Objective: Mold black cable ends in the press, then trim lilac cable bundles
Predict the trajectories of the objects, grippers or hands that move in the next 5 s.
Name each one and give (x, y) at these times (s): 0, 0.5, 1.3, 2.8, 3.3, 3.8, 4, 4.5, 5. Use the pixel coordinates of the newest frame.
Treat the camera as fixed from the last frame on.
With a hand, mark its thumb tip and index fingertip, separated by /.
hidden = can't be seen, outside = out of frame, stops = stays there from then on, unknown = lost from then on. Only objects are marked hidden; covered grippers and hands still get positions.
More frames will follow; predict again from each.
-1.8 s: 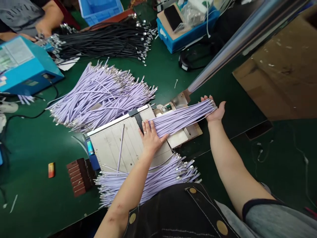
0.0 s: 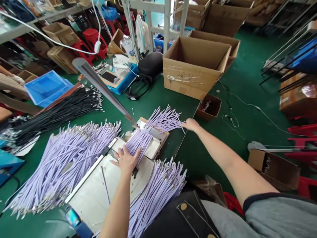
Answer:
lilac cable bundle: (151, 129) (153, 127) (145, 149) (206, 45) (204, 42) hidden hidden hidden hidden
pile of uncut lilac cables: (151, 195) (151, 195) (151, 195) (151, 195) (151, 195) (151, 195) (151, 195) (151, 195) (150, 202)
left hand: (138, 148)/(123, 145) (149, 145)/(136, 134) (150, 147)/(150, 147) unknown
right hand: (180, 123)/(184, 122) (176, 132)/(168, 117) (167, 121)/(164, 122) (201, 47)/(204, 39) (194, 46)/(198, 43) (152, 133)/(150, 132) (140, 175)/(138, 176) (143, 201)/(141, 201) (168, 206)/(152, 195)

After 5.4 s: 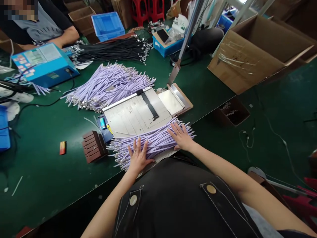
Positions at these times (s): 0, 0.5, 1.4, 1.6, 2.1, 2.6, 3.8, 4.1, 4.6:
lilac cable bundle: hidden hidden hidden hidden hidden (151, 134) (127, 128) (81, 110) (114, 74)
pile of uncut lilac cables: (153, 143) (148, 137) (150, 140) (150, 140) (149, 142) (150, 143) (151, 141) (151, 146) (155, 145)
left hand: (152, 158)/(146, 141) (148, 145)/(139, 130) (155, 146)/(156, 142) (151, 139)/(152, 139) (157, 144)/(153, 130) (152, 137)/(152, 134) (131, 121)/(134, 123) (98, 112)/(101, 114) (139, 101)/(139, 106)
right hand: (175, 149)/(166, 130) (165, 139)/(160, 121) (164, 141)/(159, 129) (161, 142)/(155, 135) (164, 142)/(154, 126) (160, 134)/(155, 129) (157, 129)/(159, 124) (153, 139)/(151, 126) (70, 66)/(67, 59)

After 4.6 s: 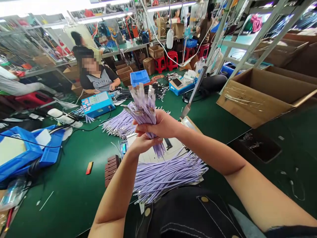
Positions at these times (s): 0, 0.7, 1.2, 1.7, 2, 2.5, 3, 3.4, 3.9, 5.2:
lilac cable bundle: (150, 126) (155, 136) (156, 136) (155, 139) (151, 127) (189, 135) (189, 124) (191, 121) (189, 123) (189, 124)
left hand: (162, 140)/(160, 141) (169, 149)/(166, 149) (169, 149)/(167, 150) (160, 148)/(160, 141) (153, 139)/(156, 138) (179, 148)/(182, 150) (167, 134)/(165, 134) (181, 136)/(172, 126) (180, 137)/(170, 127) (165, 130)/(155, 126)
right hand: (136, 129)/(135, 126) (144, 143)/(144, 138) (146, 141)/(145, 138) (147, 140)/(149, 142) (142, 121)/(143, 123) (199, 114)/(199, 114) (202, 114)/(201, 113) (201, 113)/(201, 112) (200, 114)/(200, 112) (210, 113)/(205, 110)

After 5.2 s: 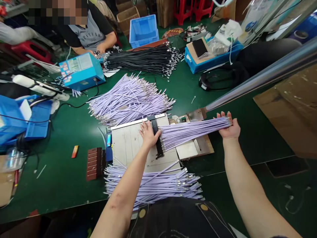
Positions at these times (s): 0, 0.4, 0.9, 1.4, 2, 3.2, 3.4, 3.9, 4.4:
left hand: (159, 131)/(148, 121) (162, 135)/(149, 121) (161, 132)/(149, 119) (162, 135)/(149, 120) (161, 136)/(148, 121) (161, 128)/(147, 115) (159, 128)/(146, 115) (160, 132)/(145, 121) (162, 138)/(152, 122)
right hand: (236, 119)/(229, 113) (238, 120)/(229, 113) (241, 120)/(229, 113) (241, 120)/(229, 113) (242, 119)/(229, 113) stops

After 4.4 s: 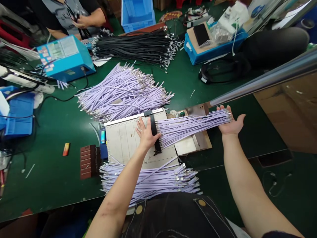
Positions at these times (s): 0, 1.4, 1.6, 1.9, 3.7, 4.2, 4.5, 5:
steel cutter lever: (262, 79) (262, 79) (262, 79) (262, 79) (262, 79) (282, 58) (282, 52) (226, 194)
left hand: (160, 134)/(149, 118) (161, 139)/(148, 124) (161, 140)/(147, 124) (161, 143)/(148, 126) (176, 135)/(162, 122) stops
right hand: (243, 113)/(232, 107) (243, 113)/(232, 107) (244, 113)/(232, 107) (244, 114)/(232, 108) (245, 114)/(229, 108) (270, 93)/(268, 74) unknown

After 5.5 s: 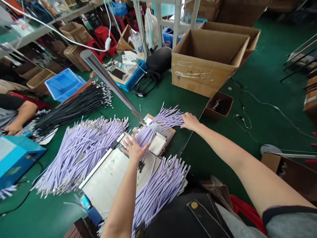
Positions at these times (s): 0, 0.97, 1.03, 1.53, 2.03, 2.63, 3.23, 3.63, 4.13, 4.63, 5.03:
lilac cable bundle: (155, 127) (156, 135) (161, 131) (179, 114) (199, 54) hidden hidden hidden hidden hidden hidden
lilac cable bundle: hidden hidden hidden hidden hidden hidden hidden hidden (137, 203) (118, 215) outside
pile of uncut lilac cables: (151, 192) (151, 192) (151, 192) (151, 192) (151, 192) (149, 205) (144, 213) (142, 220) (142, 226) (142, 226) (146, 222)
left hand: (148, 141)/(132, 135) (161, 127)/(161, 130) (162, 120)/(162, 123) (171, 117)/(164, 112) (134, 175)/(131, 175) (150, 213)/(140, 193) (150, 216)/(143, 199) (148, 216)/(143, 199) (140, 210)/(141, 205) (127, 226)/(132, 212) outside/(99, 227)
right hand: (178, 123)/(178, 114) (168, 118)/(167, 118) (167, 119)/(165, 121) (179, 116)/(176, 113) (193, 57)/(196, 41) (154, 202)/(147, 184) (158, 204)/(152, 190) (157, 203)/(151, 193) (149, 194)/(145, 192) (126, 202)/(122, 198) (149, 203)/(151, 190)

